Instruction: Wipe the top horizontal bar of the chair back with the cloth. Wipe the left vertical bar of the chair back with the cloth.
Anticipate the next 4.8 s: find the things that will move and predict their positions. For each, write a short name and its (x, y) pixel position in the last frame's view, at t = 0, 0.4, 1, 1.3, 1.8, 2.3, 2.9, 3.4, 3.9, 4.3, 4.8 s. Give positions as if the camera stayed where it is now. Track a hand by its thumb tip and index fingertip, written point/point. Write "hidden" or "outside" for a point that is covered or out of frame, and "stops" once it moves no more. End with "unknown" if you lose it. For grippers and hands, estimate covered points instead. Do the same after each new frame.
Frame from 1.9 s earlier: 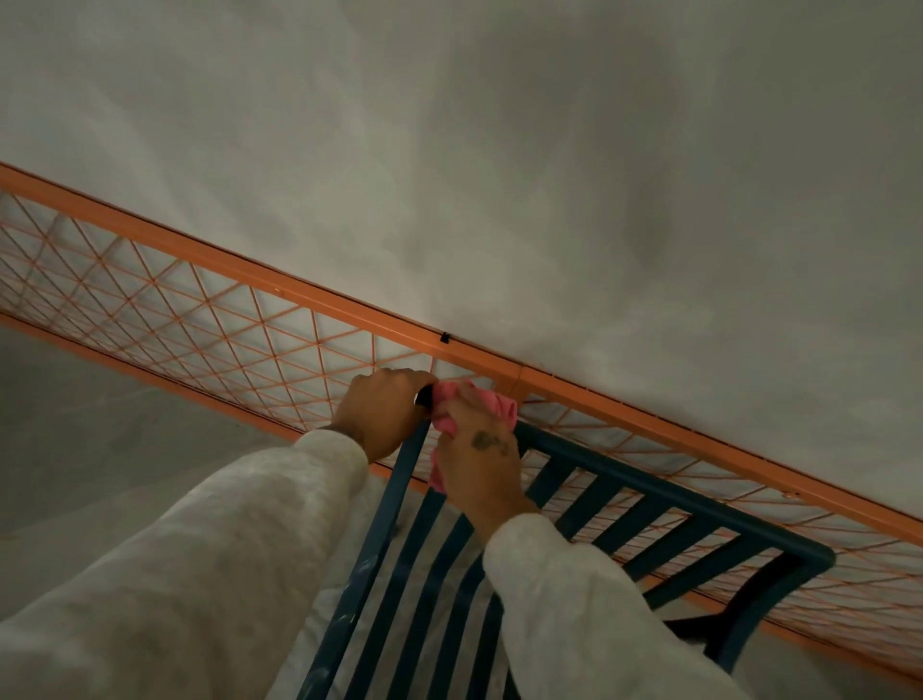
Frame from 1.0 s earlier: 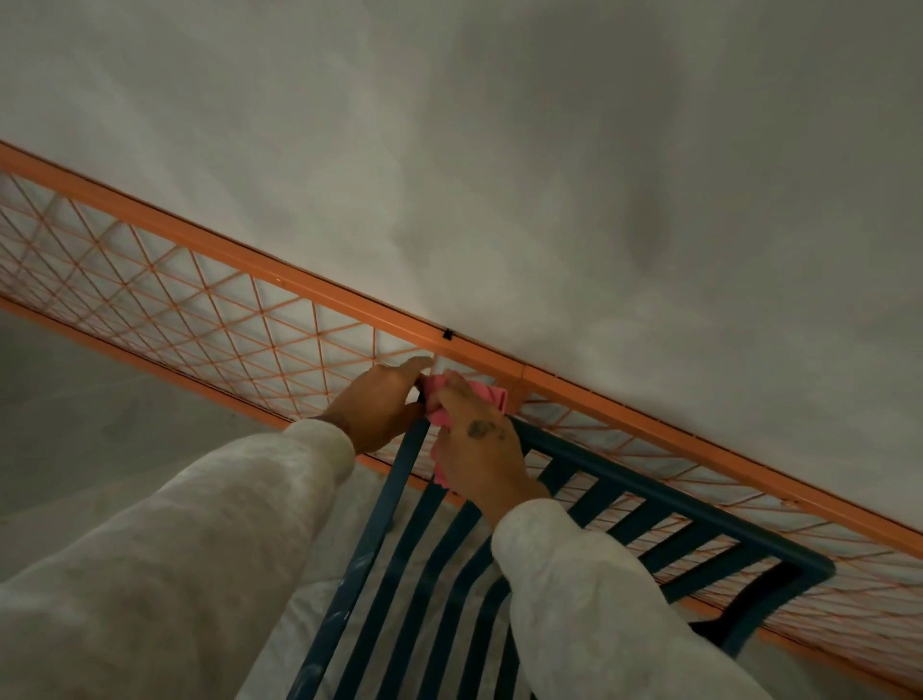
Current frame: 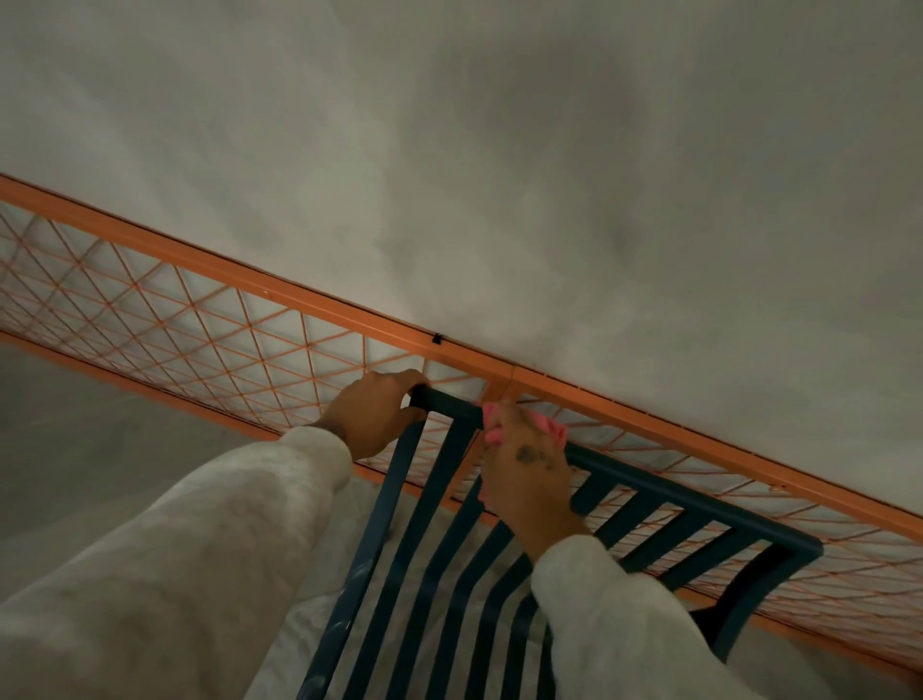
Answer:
pink cloth: (516, 426) (484, 429) (562, 459) (750, 530) (808, 560) (800, 615) (716, 520) (501, 445) (408, 422) (351, 618) (360, 585)
left hand: (423, 404)/(428, 386) (425, 408)/(430, 390) (494, 431)/(516, 416) (582, 467)/(600, 444) (634, 522)/(649, 464) (705, 557)/(703, 482) (559, 528)/(543, 446) (292, 685)/(268, 615) outside/(225, 664) outside outside
right hand: (497, 449)/(489, 423) (487, 454)/(468, 433) (561, 484)/(554, 435) (745, 552)/(743, 518) (818, 555)/(802, 524) (816, 589)/(799, 564) (711, 526)/(692, 489) (496, 449)/(484, 416) (406, 470)/(383, 440) (349, 624)/(322, 597) (356, 602)/(328, 575)

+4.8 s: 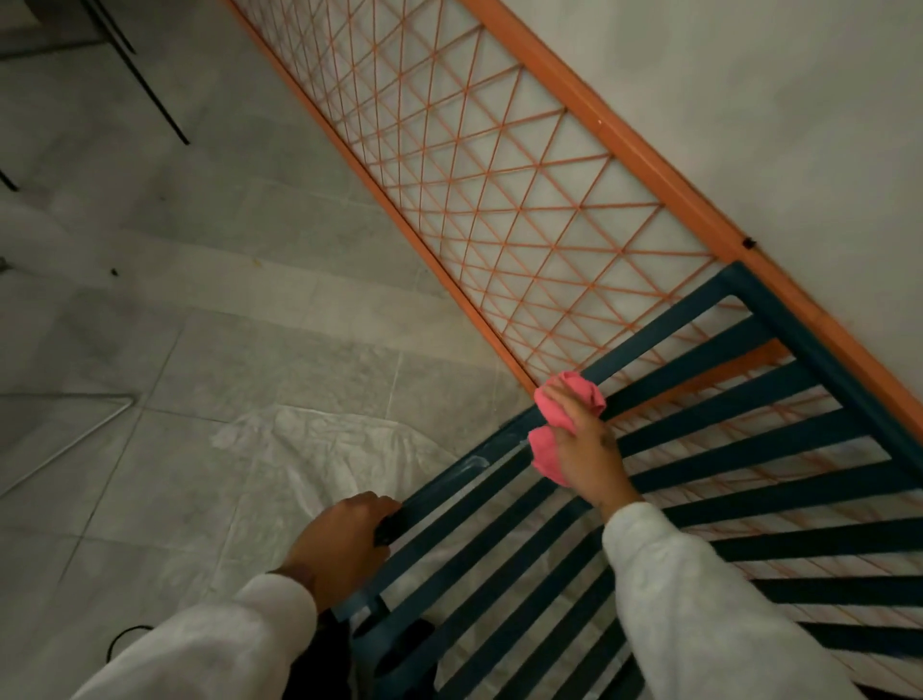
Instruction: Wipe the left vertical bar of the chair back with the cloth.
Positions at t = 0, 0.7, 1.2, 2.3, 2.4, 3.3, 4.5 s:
pink cloth: (561, 413) (481, 484) (538, 427) (403, 543) (417, 531) (454, 482) (385, 528)
left hand: (390, 538)/(405, 505) (392, 538)/(402, 503) (389, 537)/(402, 497) (331, 582)/(341, 556) (330, 581)/(339, 559) (330, 581)/(337, 555) (328, 578)/(333, 562)
right hand: (551, 423)/(537, 388) (477, 502)/(450, 469) (514, 466)/(510, 415) (415, 560)/(389, 502) (431, 535)/(416, 473) (479, 512)/(443, 470) (415, 560)/(360, 523)

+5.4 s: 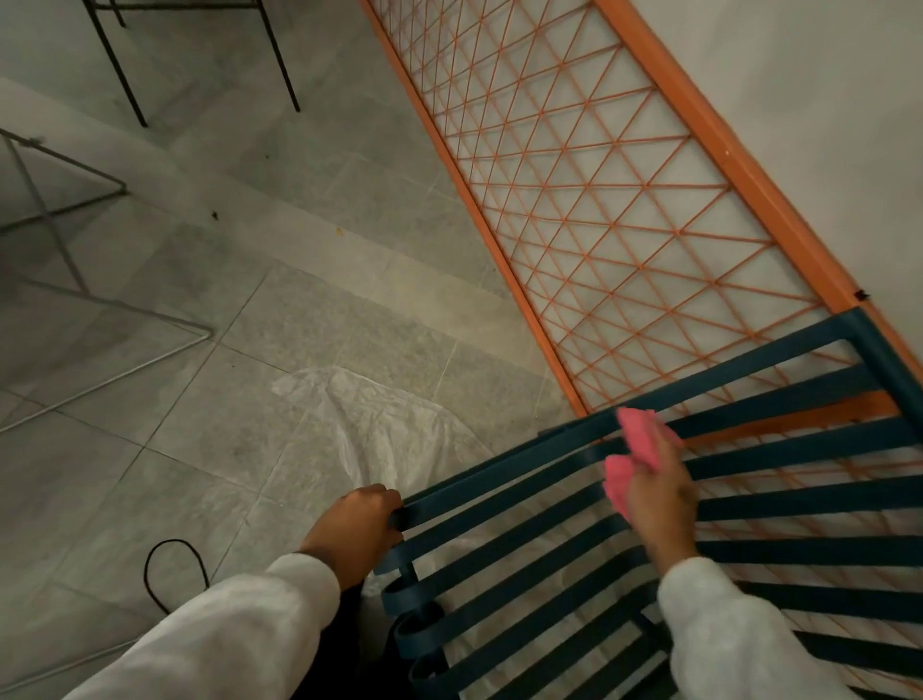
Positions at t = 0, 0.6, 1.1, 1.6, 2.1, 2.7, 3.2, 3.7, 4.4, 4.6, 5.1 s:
pink cloth: (635, 453) (423, 566) (472, 534) (608, 457) (577, 425) (610, 402) (590, 420) (700, 367) (721, 358) (576, 432) (626, 407)
left hand: (401, 522)/(402, 510) (407, 516)/(405, 510) (408, 524)/(407, 508) (456, 502)/(462, 486) (462, 499)/(470, 475) (462, 500)/(468, 481) (497, 481)/(499, 472) (513, 476)/(510, 466) (510, 476)/(510, 463) (508, 478)/(508, 468) (419, 518)/(431, 506)
right hand: (620, 463)/(637, 418) (433, 555)/(445, 519) (485, 530)/(493, 495) (622, 441)/(626, 425) (545, 473)/(552, 459) (554, 431)/(562, 438) (593, 429)/(584, 420) (653, 419)/(649, 395) (681, 399)/(684, 385) (552, 474)/(551, 461) (592, 431)/(588, 426)

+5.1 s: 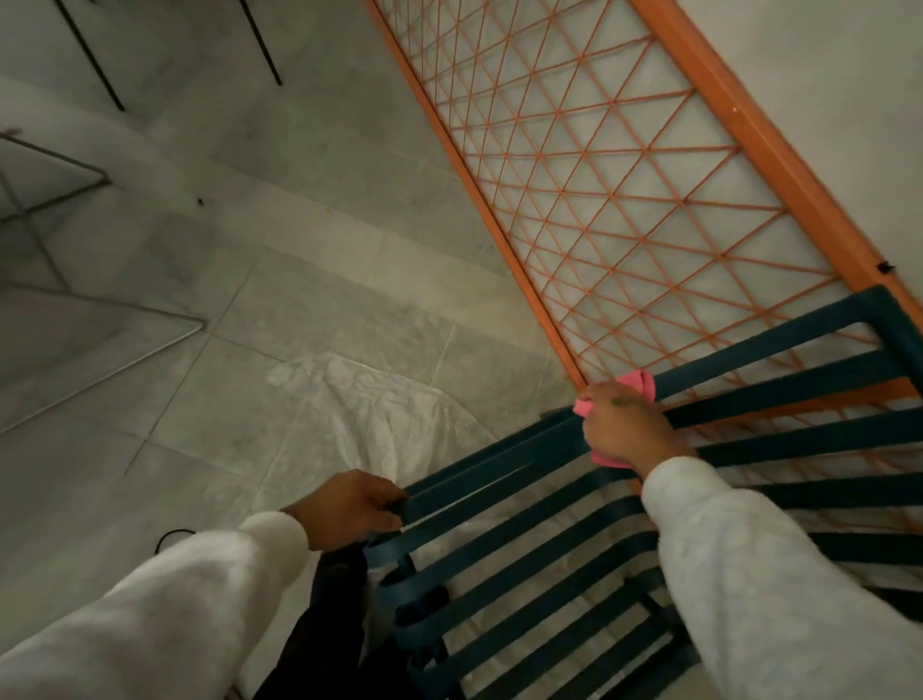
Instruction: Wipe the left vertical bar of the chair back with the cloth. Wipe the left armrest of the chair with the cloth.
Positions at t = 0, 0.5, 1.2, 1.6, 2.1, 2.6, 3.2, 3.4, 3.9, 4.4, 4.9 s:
pink cloth: (620, 397) (439, 490) (404, 500) (403, 513) (432, 533) (567, 686) outside outside outside outside outside
left hand: (399, 522)/(413, 507) (357, 531)/(379, 509) (326, 558)/(354, 520) (324, 561)/(357, 520) (364, 533)/(389, 501) (494, 570)/(510, 541) outside outside outside outside outside
right hand: (584, 423)/(580, 418) (451, 527)/(406, 490) (413, 547)/(365, 503) (387, 574)/(363, 504) (447, 498)/(446, 493) (575, 679)/(592, 641) outside outside outside outside outside

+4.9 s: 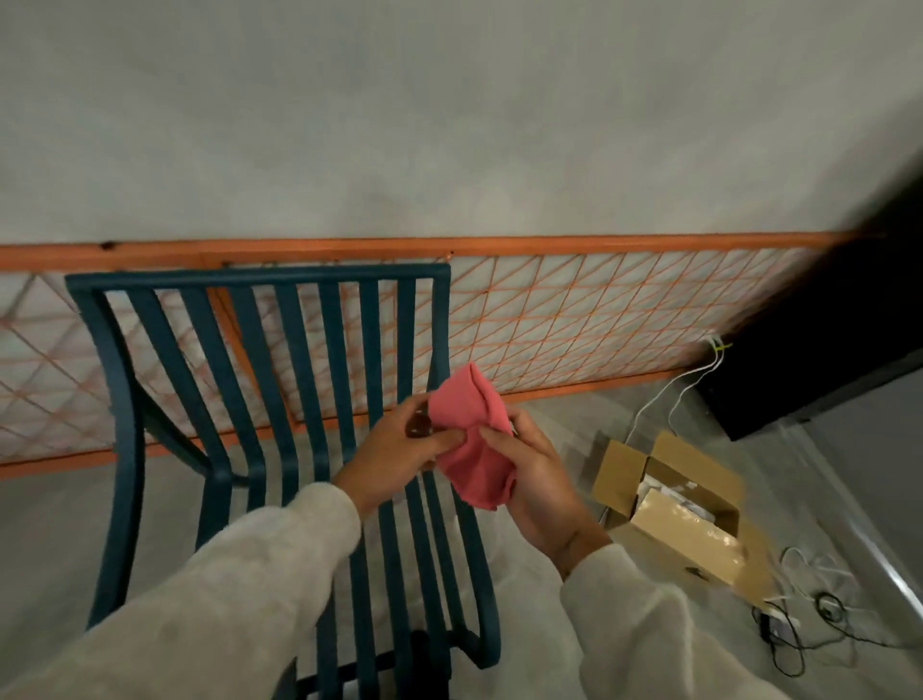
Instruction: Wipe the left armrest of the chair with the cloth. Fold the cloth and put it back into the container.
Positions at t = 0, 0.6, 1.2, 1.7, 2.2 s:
pink cloth: (472, 436) (536, 448) (618, 502) (527, 545) (489, 541)
left hand: (468, 432)/(453, 396) (561, 404)/(540, 392) (621, 495)/(574, 454) (521, 549)/(519, 527) (489, 550)/(482, 532)
right hand: (483, 429)/(476, 407) (551, 448)/(537, 415) (629, 495)/(612, 473) (535, 550)/(525, 529) (507, 548)/(498, 535)

